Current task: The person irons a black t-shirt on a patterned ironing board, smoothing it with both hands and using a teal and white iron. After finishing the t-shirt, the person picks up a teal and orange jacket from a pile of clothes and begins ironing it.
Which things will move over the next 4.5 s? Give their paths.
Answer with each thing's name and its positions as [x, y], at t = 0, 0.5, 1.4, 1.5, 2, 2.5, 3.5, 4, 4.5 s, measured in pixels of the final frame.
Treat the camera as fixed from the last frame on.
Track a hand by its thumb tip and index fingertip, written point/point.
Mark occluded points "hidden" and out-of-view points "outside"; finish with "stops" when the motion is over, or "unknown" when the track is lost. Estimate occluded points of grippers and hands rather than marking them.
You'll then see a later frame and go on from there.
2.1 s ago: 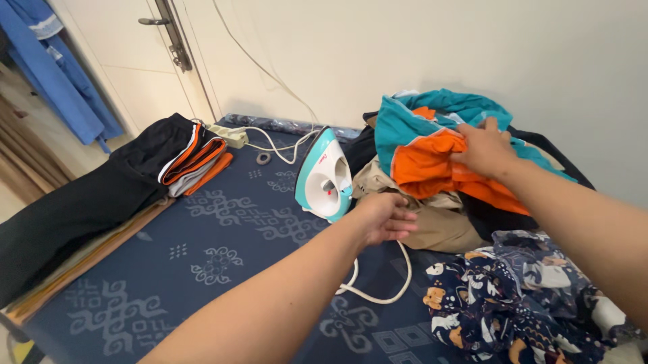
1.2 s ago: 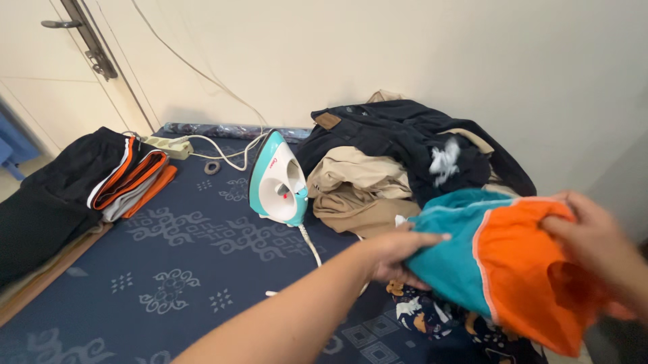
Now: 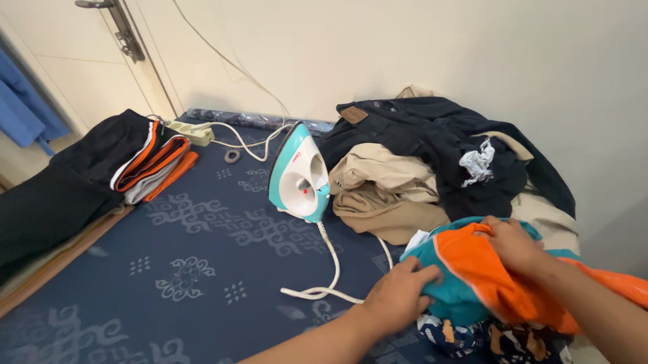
teal and orange jacket: [481, 271] [431, 307] [16, 303] [33, 308] outside outside outside [24, 335] [86, 306]
left hand: [427, 306]/[440, 282] [346, 313]/[343, 296] outside outside outside/[7, 268] outside outside outside outside/[43, 284]
right hand: [477, 240]/[480, 232] [443, 258]/[457, 265] [165, 267]/[169, 242] [170, 257]/[176, 236] outside outside outside [60, 244]/[55, 258] [133, 239]/[151, 232]

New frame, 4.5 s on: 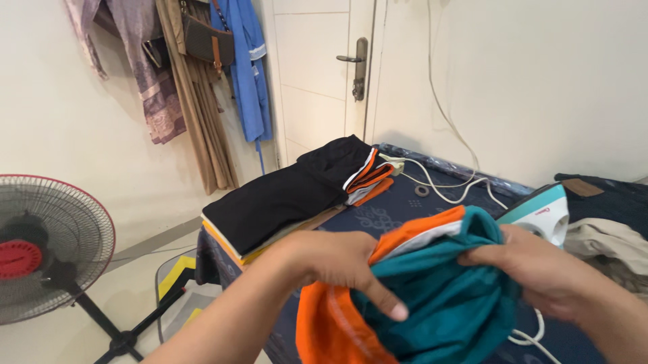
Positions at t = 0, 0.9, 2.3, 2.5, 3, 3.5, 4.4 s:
teal and orange jacket: [415, 293] [423, 272] [396, 272] [397, 273] [363, 275] [362, 277] [371, 272]
left hand: [395, 304]/[381, 263] [388, 250]/[387, 245] [351, 200]/[361, 209] [360, 222]/[365, 219] [331, 225]/[338, 232] [310, 205]/[327, 208] [326, 205]/[341, 212]
right hand: [461, 256]/[449, 252] [485, 224]/[466, 222] [424, 262]/[416, 247] [443, 258]/[442, 256] [423, 233]/[396, 233] [398, 238]/[379, 235] [399, 227]/[384, 224]

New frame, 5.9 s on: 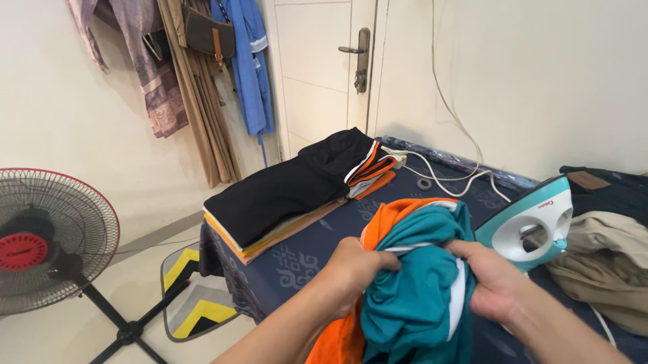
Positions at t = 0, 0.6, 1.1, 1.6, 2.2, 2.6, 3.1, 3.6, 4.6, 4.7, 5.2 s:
teal and orange jacket: [405, 283] [405, 277] [403, 279] [398, 282] [361, 292] [386, 265] [392, 274] [357, 285] [346, 283] [344, 284] [362, 275]
left hand: [400, 263]/[384, 260] [383, 224]/[397, 228] [389, 261]/[375, 259] [368, 252]/[393, 250] [355, 255]/[342, 266] [398, 268]/[374, 256] [402, 274]/[375, 258] [349, 218]/[344, 229] [340, 201]/[346, 206] [349, 195]/[350, 200] [341, 302]/[287, 241]
right hand: [441, 250]/[422, 248] [428, 256]/[425, 259] [440, 251]/[422, 250] [424, 277]/[412, 249] [441, 238]/[429, 239] [381, 260]/[365, 257] [379, 240]/[342, 255] [398, 231]/[375, 235] [388, 282]/[394, 228] [369, 274]/[376, 227] [355, 169]/[345, 172]

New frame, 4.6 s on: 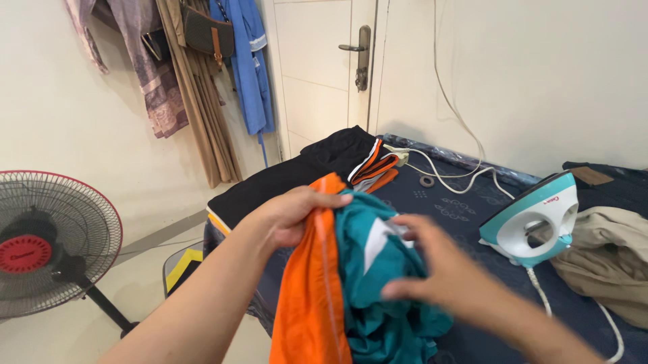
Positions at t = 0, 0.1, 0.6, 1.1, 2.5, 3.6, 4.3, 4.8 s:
teal and orange jacket: [354, 278] [352, 279] [372, 269] [397, 266] [354, 305] [479, 311] [374, 290] [383, 277]
left hand: [346, 197]/[352, 201] [356, 190]/[356, 195] [349, 297]/[292, 238] [284, 292]/[299, 288] [360, 226]/[370, 223] [514, 306]/[544, 301] [280, 213]/[294, 217] [294, 204]/[303, 214]
right hand: [396, 276]/[401, 222] [377, 268]/[382, 222] [362, 164]/[352, 167] [457, 128]/[449, 127] [364, 291]/[348, 276] [349, 256]/[336, 246] [438, 250]/[411, 253] [545, 216]/[530, 241]

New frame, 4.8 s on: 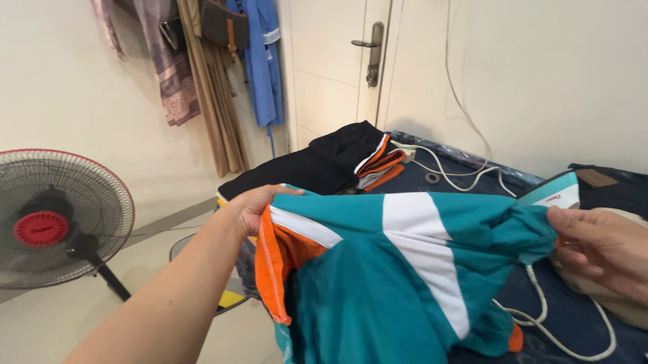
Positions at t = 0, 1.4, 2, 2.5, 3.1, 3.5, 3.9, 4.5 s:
teal and orange jacket: [385, 268] [383, 276] [395, 271] [371, 139] [336, 187] [340, 213] [337, 215] [352, 226]
left hand: [302, 192]/[310, 202] [378, 254]/[379, 240] [369, 214]/[369, 229] [371, 40]/[373, 12] [343, 209]/[347, 212] [320, 273]/[319, 257] [342, 291]/[328, 260] outside/[438, 363]
right hand: [548, 213]/[532, 238] [547, 199]/[547, 180] [559, 234]/[550, 234] [523, 139]/[512, 137] [498, 294]/[491, 290] outside outside/[473, 362] outside

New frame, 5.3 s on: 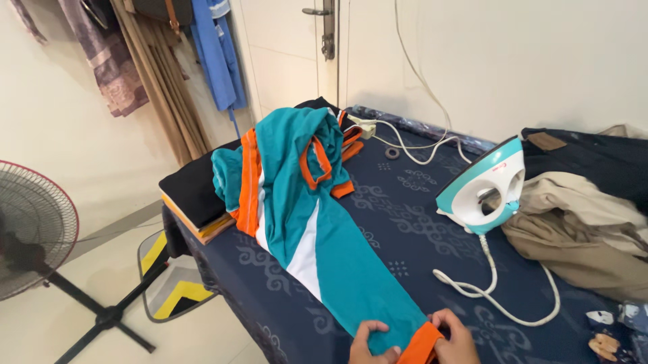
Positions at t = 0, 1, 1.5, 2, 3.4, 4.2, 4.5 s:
teal and orange jacket: [304, 212] [318, 211] [313, 206] [314, 210] [308, 197] [297, 198] [297, 198]
teal and white iron: [485, 189] [485, 189] [490, 191] [470, 195] [361, 302] [368, 236] [363, 275]
left hand: [396, 346]/[385, 326] [378, 345]/[374, 342] [350, 320]/[333, 298] [374, 329]/[368, 312] [299, 249]/[302, 249] [310, 292]/[284, 253] [312, 290]/[287, 250]
right hand: [432, 334]/[435, 324] [475, 353]/[465, 344] [500, 214]/[504, 207] [468, 194]/[474, 199] [365, 292]/[388, 301] [356, 203]/[379, 220] [356, 249]/[381, 264]

